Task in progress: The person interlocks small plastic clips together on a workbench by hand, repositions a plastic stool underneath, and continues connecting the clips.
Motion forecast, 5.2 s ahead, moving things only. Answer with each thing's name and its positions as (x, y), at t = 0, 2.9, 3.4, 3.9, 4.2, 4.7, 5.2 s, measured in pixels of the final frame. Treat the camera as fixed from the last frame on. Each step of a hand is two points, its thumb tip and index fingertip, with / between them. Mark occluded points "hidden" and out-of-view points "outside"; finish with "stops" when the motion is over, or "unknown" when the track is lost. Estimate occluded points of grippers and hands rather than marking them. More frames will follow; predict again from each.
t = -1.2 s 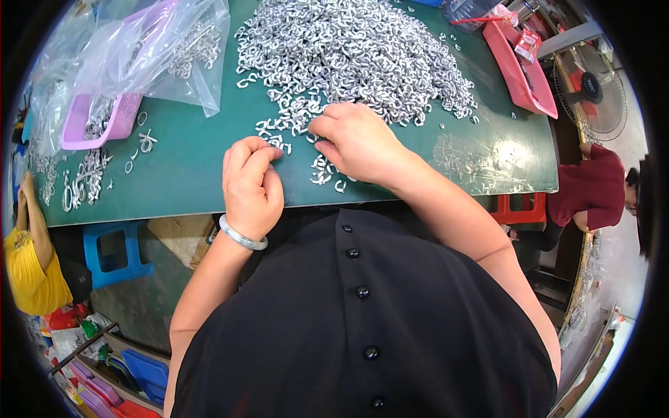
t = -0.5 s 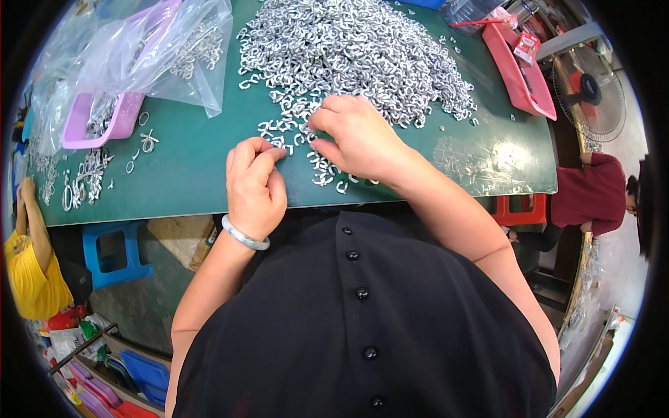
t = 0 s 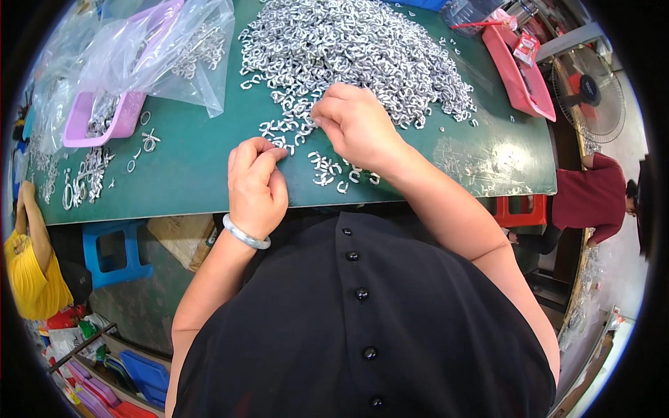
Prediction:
small white C-shaped plastic clip: hidden hidden hidden (304, 145) (298, 148) (308, 144) (319, 143)
left hand: (269, 169)/(282, 154) (269, 170)/(281, 153) (269, 170)/(282, 153) (271, 169)/(283, 153) (286, 159)/(285, 147) (297, 145)/(296, 146) (306, 139)/(311, 143)
right hand: (319, 124)/(317, 127) (316, 148)/(309, 137) (305, 142)/(301, 136) (309, 145)/(311, 140) (307, 152)/(311, 146) (311, 153)/(313, 149) (326, 146)/(319, 146)

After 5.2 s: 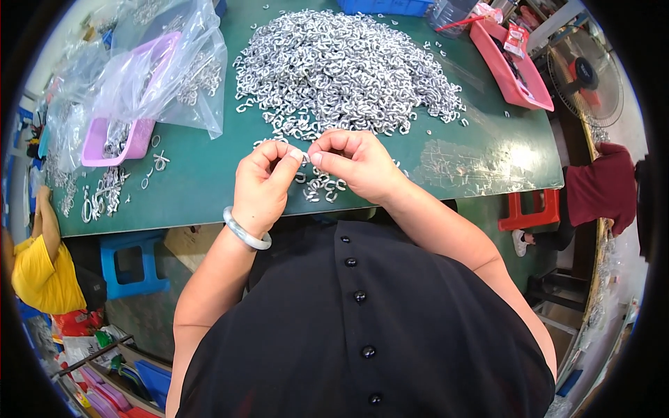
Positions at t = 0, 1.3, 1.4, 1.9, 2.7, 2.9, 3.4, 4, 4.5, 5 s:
small white C-shaped plastic clip: (306, 157) (327, 157) stops
left hand: (294, 154)/(299, 157) (319, 155)/(314, 160) (320, 155)/(314, 160) (319, 154)/(314, 161) (322, 154)/(321, 161) (323, 154)/(322, 159) (321, 149)/(328, 154) stops
right hand: (312, 159)/(306, 160) (331, 160)/(329, 165) (331, 160)/(330, 165) (331, 159)/(328, 164) (331, 161)/(328, 163) (332, 160)/(328, 163) (333, 154)/(331, 158) (333, 154)/(328, 156) (334, 156)/(331, 159) (334, 158)/(331, 162)

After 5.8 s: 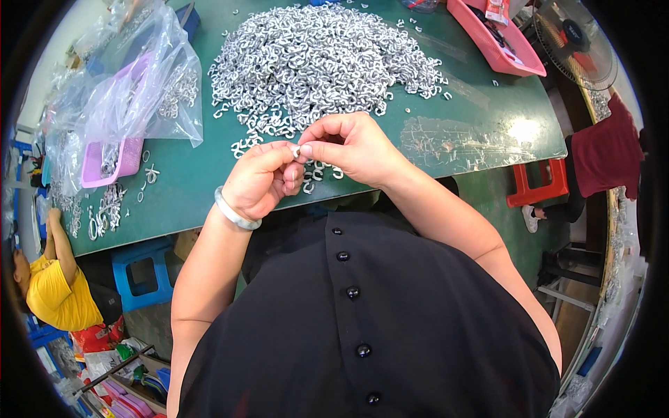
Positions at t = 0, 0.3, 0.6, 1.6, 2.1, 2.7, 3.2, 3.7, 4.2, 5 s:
small white C-shaped plastic clip: (296, 150) (297, 149) (305, 138) (308, 146) (309, 152) (231, 173) (241, 181) stops
small white C-shaped plastic clip: hidden hidden hidden hidden hidden (258, 163) (258, 163) (261, 164) (252, 165) (277, 111)
left hand: (292, 145)/(297, 156) (293, 146)/(301, 159) (293, 143)/(305, 140) (297, 147)/(300, 143) (297, 151)/(302, 148) (225, 174)/(225, 173) (233, 175)/(240, 163) (239, 176)/(242, 166) (254, 171)/(252, 170) (245, 172)/(241, 167)
right hand: (303, 148)/(299, 147) (305, 149)/(303, 152) (308, 139)/(308, 142) (315, 144)/(313, 149) (314, 151)/(314, 154) (317, 159)/(313, 155) (289, 163)/(276, 161) (272, 171)/(273, 162) (264, 171)/(258, 160) (285, 106)/(282, 98)

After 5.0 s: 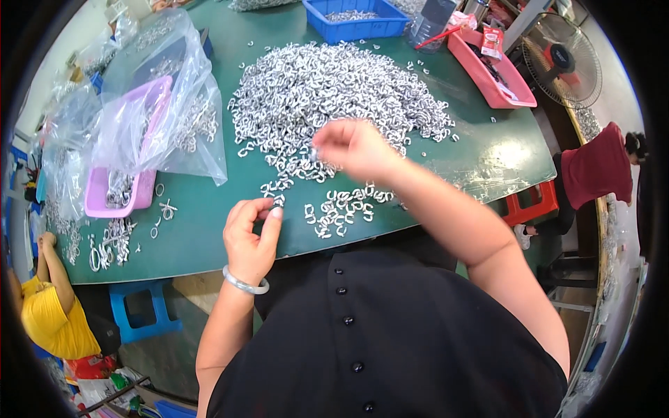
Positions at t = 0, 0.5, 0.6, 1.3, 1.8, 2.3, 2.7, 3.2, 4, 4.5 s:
left hand: (277, 211)/(272, 206) (258, 210)/(257, 204) (257, 210)/(258, 202) (249, 202)/(258, 190) (245, 196)/(255, 185) (245, 198)/(256, 189) (245, 197)/(256, 189) (246, 198)/(256, 190) (264, 211)/(266, 200) (292, 218)/(291, 201)
right hand: (318, 148)/(315, 139) (361, 41)/(360, 34) (364, 73)/(360, 65) (300, 194)/(298, 188) (294, 194)/(292, 188) (293, 198)/(292, 193) (297, 195)/(293, 189) (296, 194)/(293, 189) (304, 198)/(302, 191) (313, 205)/(308, 198)

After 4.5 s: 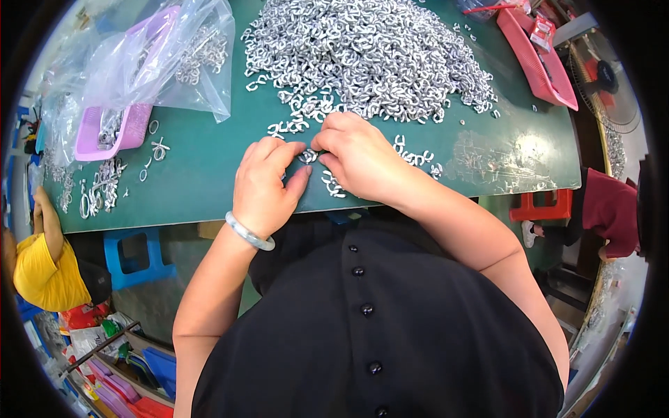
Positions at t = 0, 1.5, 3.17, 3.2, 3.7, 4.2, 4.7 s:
left hand: (298, 168)/(300, 149) (274, 150)/(268, 143) (291, 132)/(295, 118) (292, 133)/(296, 120) (280, 140)/(290, 132) (304, 119)/(305, 102) (285, 133)/(286, 120)
right hand: (325, 156)/(320, 147) (318, 150)/(318, 147) (328, 139)/(314, 131) (330, 141)/(315, 133) (340, 134)/(332, 129) (337, 137)/(328, 133) (331, 122)/(322, 115)

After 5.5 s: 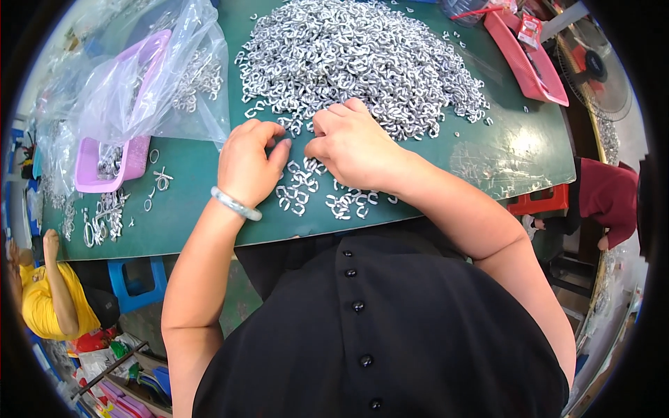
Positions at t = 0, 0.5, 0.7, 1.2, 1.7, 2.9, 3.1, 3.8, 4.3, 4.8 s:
left hand: (287, 146)/(283, 138) (277, 143)/(275, 142) (274, 158)/(273, 156) (277, 124)/(274, 116) (271, 137)/(266, 129) (282, 145)/(283, 135) (281, 152)/(284, 140) (304, 156)/(301, 141) (291, 155)/(286, 146) (303, 146)/(307, 137)
right hand: (324, 151)/(318, 153) (319, 131)/(315, 132) (317, 134)/(311, 133) (317, 136)/(304, 134) (313, 126)/(303, 127) (321, 126)/(305, 125) (325, 126)/(309, 126) (333, 148)/(334, 146) (333, 161)/(328, 157) (359, 153)/(350, 148)

